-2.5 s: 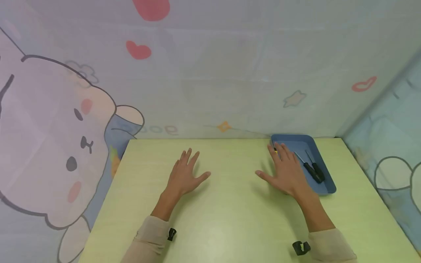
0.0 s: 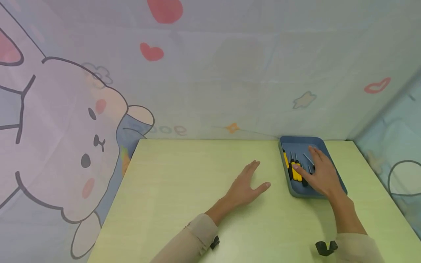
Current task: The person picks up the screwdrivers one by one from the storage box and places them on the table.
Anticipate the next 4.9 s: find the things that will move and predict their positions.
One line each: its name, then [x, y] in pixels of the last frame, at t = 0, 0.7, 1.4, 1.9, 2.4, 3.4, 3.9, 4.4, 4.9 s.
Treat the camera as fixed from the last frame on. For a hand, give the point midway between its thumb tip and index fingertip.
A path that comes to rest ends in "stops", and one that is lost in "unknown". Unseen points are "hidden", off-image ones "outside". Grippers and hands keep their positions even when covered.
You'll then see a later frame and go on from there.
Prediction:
blue plastic storage tray: [312, 167] [312, 167] [312, 167] [311, 167] [311, 167] [309, 167] [295, 167] [279, 168] [261, 169]
yellow-handled screwdriver: [299, 169] [299, 169] [299, 169] [299, 169] [298, 169] [296, 170] [282, 170] [266, 171] [249, 172]
yellow-handled screwdriver: [294, 169] [294, 169] [294, 169] [294, 169] [294, 168] [291, 169] [277, 168] [261, 170] [245, 171]
left hand: [259, 169] [275, 171] [282, 171] [285, 171] [283, 173] [281, 175] [269, 175] [251, 175] [235, 178]
right hand: [295, 155] [308, 155] [321, 160] [325, 163] [328, 164] [327, 167] [315, 168] [297, 167] [279, 168]

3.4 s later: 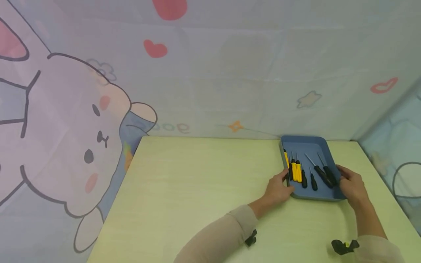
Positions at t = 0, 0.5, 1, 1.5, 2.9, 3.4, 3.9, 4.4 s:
blue plastic storage tray: [312, 167] [297, 167] [281, 167] [264, 168] [245, 171] stops
yellow-handled screwdriver: [299, 169] [285, 170] [268, 170] [252, 171] [234, 173] stops
yellow-handled screwdriver: [294, 169] [280, 168] [263, 169] [247, 170] [229, 173] stops
left hand: [283, 175] [271, 175] [253, 175] [237, 177] [219, 179] [219, 178] [219, 178] [220, 168]
right hand: [331, 167] [318, 168] [299, 167] [282, 167] [264, 171] stops

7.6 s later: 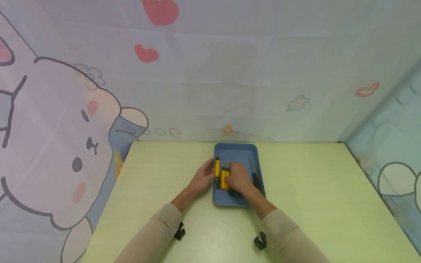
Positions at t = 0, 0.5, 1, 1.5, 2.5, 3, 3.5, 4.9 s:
yellow-handled screwdriver: [228, 176] [227, 174] [228, 175] [229, 175] [234, 173] [237, 175] [241, 174] [257, 171]
right hand: [225, 170] [225, 172] [225, 171] [225, 170] [231, 167] [233, 168] [237, 167] [252, 164]

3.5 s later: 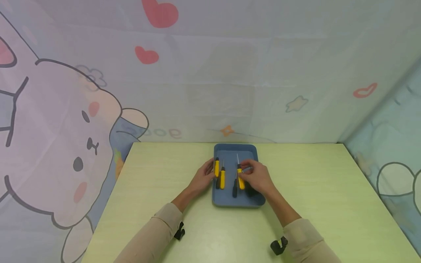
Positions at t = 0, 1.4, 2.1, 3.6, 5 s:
yellow-handled screwdriver: [240, 174] [256, 171] [261, 171] [269, 175] [268, 178]
right hand: [236, 168] [251, 164] [255, 164] [264, 168] [263, 171]

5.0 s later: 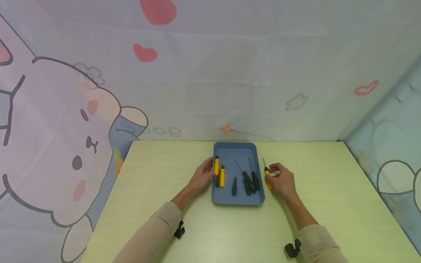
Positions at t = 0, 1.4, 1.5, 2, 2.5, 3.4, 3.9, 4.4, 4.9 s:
right hand: [263, 169] [263, 169] [262, 169] [263, 169] [263, 169] [260, 161] [250, 160] [242, 161] [233, 162]

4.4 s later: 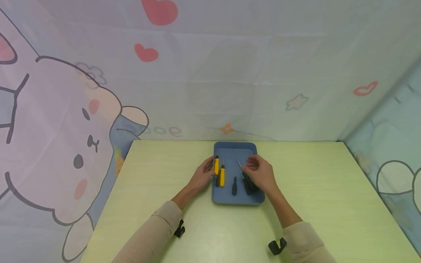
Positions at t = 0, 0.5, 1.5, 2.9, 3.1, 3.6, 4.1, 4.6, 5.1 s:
right hand: [242, 161] [233, 162] [222, 164] [221, 169] [221, 169] [219, 170] [220, 170] [221, 168] [221, 165]

